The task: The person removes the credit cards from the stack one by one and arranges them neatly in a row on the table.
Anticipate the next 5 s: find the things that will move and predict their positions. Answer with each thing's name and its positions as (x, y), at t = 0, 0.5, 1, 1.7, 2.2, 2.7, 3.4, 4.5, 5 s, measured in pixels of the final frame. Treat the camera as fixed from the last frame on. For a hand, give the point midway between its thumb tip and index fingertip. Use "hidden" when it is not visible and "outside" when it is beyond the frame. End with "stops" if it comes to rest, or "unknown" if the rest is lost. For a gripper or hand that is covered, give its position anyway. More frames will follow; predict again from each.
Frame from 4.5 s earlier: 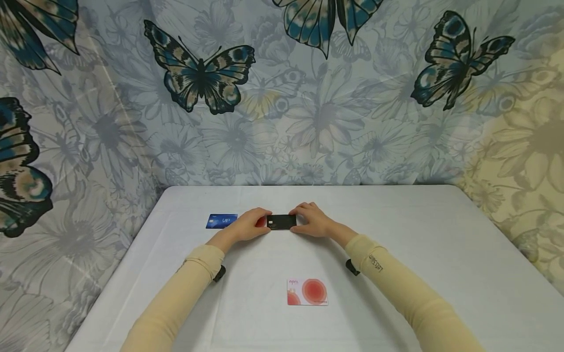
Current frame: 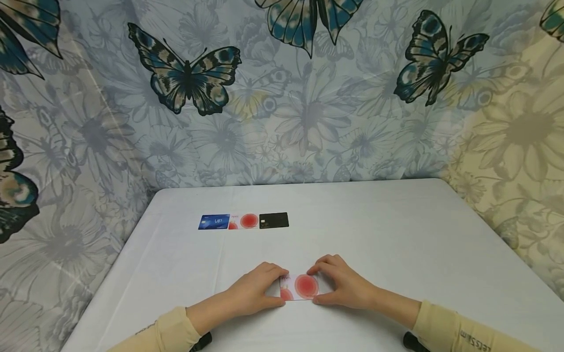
white card with red circles: (300, 286) (300, 287) (299, 286) (299, 282) (299, 277) (300, 272) (304, 254) (309, 233) (307, 226)
left hand: (293, 289) (293, 289) (293, 287) (295, 283) (294, 278) (297, 273) (301, 255) (305, 233) (306, 225)
right hand: (319, 289) (318, 289) (318, 288) (320, 286) (319, 280) (320, 275) (323, 258) (326, 235) (325, 226)

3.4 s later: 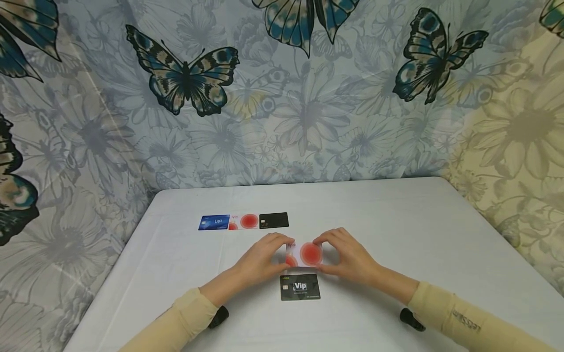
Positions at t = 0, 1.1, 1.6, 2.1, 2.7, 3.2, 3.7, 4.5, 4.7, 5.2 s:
white card with red circles: (304, 254) (308, 233) (306, 225) (303, 220) stops
left hand: (300, 255) (305, 233) (305, 225) (303, 220) (301, 217) stops
right hand: (323, 258) (326, 235) (325, 226) (323, 220) stops

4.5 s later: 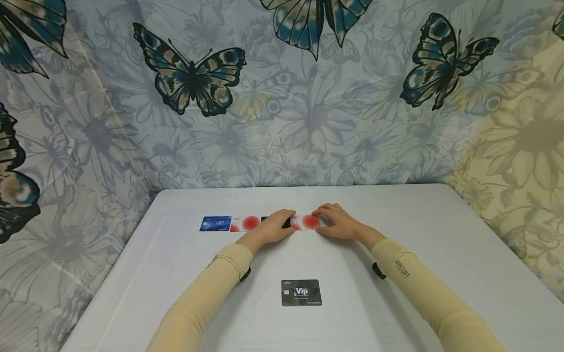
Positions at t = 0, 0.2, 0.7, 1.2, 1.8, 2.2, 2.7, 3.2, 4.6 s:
left hand: (303, 221) (302, 220) (302, 220) (300, 222) (302, 232) (304, 246) (304, 263) (304, 283) (299, 295)
right hand: (322, 223) (323, 222) (323, 223) (323, 223) (320, 235) (319, 248) (321, 263) (318, 280) (319, 296)

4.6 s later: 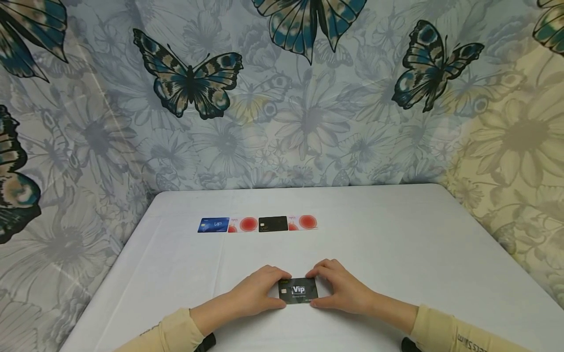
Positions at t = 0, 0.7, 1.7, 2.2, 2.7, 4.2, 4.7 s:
black VIP card: (298, 290) (298, 291) (299, 287) (300, 282) (302, 273) (316, 247) (322, 239)
left hand: (296, 293) (296, 294) (297, 290) (298, 285) (300, 276) (314, 249) (321, 241)
right hand: (316, 293) (317, 293) (317, 290) (319, 286) (321, 277) (334, 249) (341, 241)

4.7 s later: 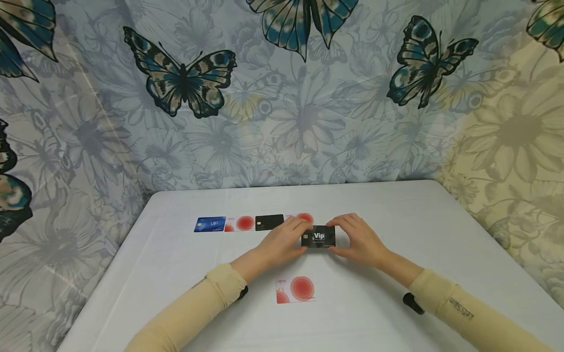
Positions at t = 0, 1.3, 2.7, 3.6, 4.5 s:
black VIP card: (318, 237) (327, 223) stops
left hand: (317, 239) (327, 225) (330, 218) (329, 218) (325, 218)
right hand: (337, 239) (344, 224) (347, 218) stops

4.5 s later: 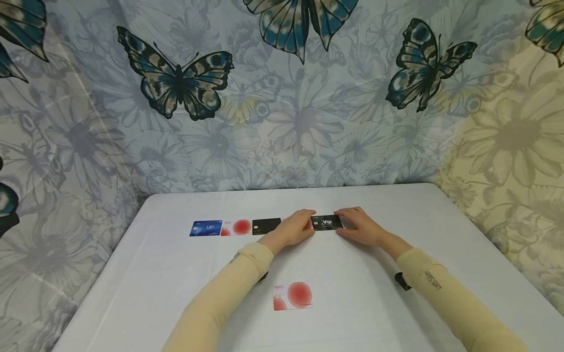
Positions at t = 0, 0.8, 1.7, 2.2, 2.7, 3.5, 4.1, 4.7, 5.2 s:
left hand: (323, 222) (309, 225) (298, 251) (293, 271) (289, 288) (287, 297) stops
right hand: (344, 222) (331, 226) (318, 253) (313, 269) (309, 288) (309, 297) stops

